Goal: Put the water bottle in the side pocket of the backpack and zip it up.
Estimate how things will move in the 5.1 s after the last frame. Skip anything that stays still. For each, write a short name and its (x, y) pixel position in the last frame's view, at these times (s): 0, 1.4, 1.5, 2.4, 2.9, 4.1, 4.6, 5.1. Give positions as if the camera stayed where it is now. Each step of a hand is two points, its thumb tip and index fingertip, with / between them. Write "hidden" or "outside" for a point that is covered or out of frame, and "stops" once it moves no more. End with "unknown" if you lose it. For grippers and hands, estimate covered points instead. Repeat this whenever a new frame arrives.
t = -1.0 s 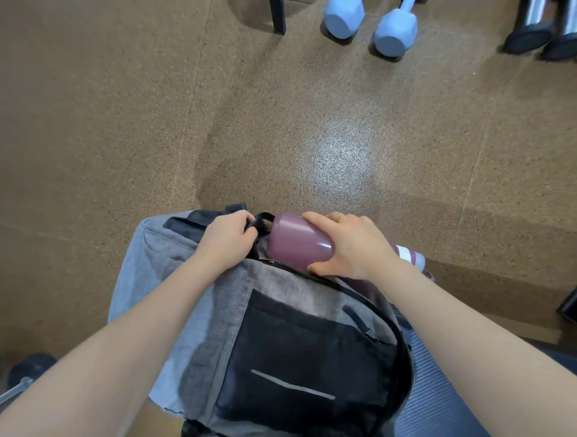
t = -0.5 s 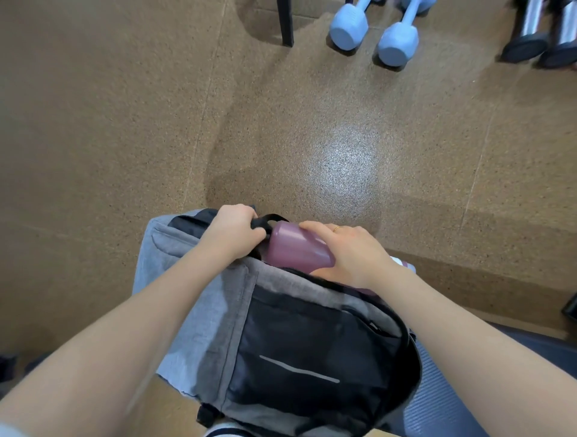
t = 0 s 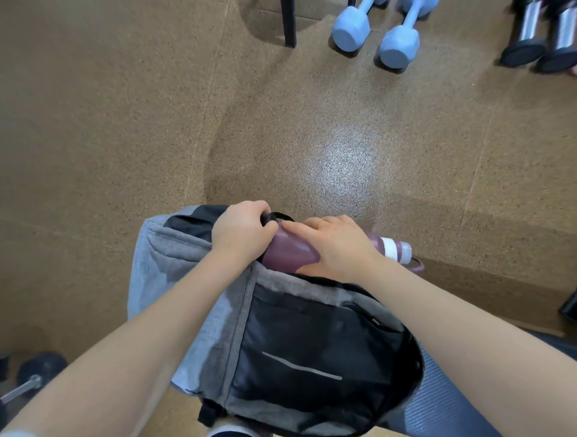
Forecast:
purple water bottle with white cap: (323, 249) (289, 250) (284, 245) stops
gray and black backpack: (266, 320) (253, 315) (254, 317) (241, 335) (227, 369) (228, 370) (227, 381) (225, 393)
left hand: (269, 217)/(268, 219) (278, 222)/(273, 210) (276, 221)/(270, 209) (246, 289)/(243, 254) outside/(216, 436) (236, 412)/(236, 401) (228, 419)/(232, 416) (235, 433)/(223, 436)
right hand: (290, 265)/(282, 215) (275, 239)/(281, 225) (298, 238)/(309, 233) (316, 304)/(330, 274) outside/(253, 434) (253, 411)/(246, 406) (245, 426)/(250, 425) outside/(260, 428)

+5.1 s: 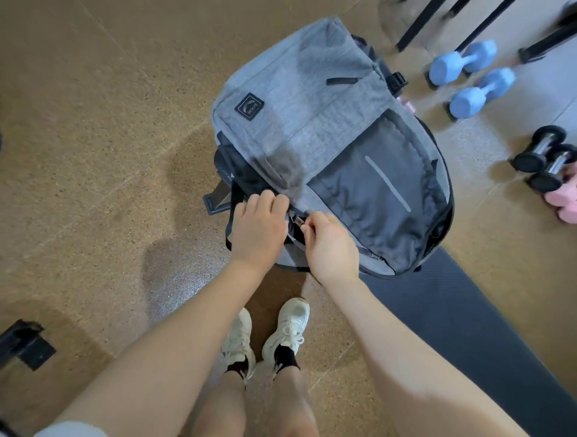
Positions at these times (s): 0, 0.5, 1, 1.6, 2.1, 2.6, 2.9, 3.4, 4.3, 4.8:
purple water bottle with white cap: (408, 106) (408, 106) (408, 106) (408, 106) (408, 106) (408, 106) (408, 106) (408, 106) (391, 87) (439, 104)
gray and black backpack: (332, 153) (331, 156) (336, 151) (358, 155) (392, 147) (412, 136) (403, 133) (389, 88) (411, 38) (376, 127)
left hand: (279, 220)/(276, 208) (272, 204)/(275, 208) (335, 248)/(337, 237) (381, 284)/(379, 261) (412, 268)/(410, 261) (471, 223)/(458, 217) (446, 232)/(441, 218) (460, 144)/(439, 140) (446, 153)/(420, 125) (482, 212)/(479, 208)
right hand: (306, 219)/(310, 223) (297, 214)/(299, 217) (362, 257)/(363, 262) (422, 277)/(421, 282) (469, 220)/(467, 228) (483, 220)/(485, 223) (479, 160)/(472, 166) (462, 114)/(471, 113) (410, 60)/(420, 49) (453, 176)/(464, 179)

